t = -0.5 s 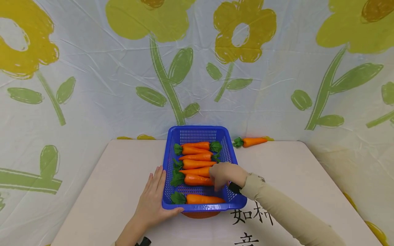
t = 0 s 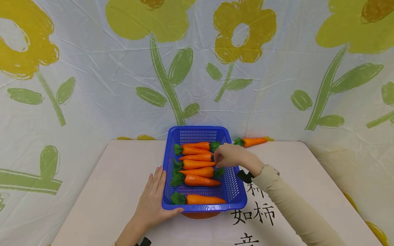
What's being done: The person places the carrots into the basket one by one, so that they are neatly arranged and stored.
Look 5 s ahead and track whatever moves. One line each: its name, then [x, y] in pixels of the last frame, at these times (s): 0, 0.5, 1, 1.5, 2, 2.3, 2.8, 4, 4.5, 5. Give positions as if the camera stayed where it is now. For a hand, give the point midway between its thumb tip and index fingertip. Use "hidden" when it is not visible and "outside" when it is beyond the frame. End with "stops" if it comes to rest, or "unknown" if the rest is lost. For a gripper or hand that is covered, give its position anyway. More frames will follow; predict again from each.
orange toy carrot with green leaves: [252, 141] [252, 141] [252, 141] [251, 142] [250, 141] [251, 141] [251, 141] [252, 128] [238, 132] [220, 147]
right hand: [217, 167] [232, 135] [246, 133] [249, 142] [245, 142] [246, 142] [248, 143] [256, 130] [248, 131] [230, 146]

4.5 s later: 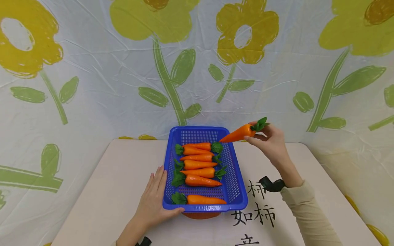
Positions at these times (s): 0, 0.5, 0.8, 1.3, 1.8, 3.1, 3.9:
orange toy carrot with green leaves: [241, 133] [222, 147] [209, 161] [198, 176] [199, 182] [205, 190] [206, 191]
right hand: [250, 132] [231, 147] [219, 159] [206, 173] [208, 179] [216, 189] [217, 189]

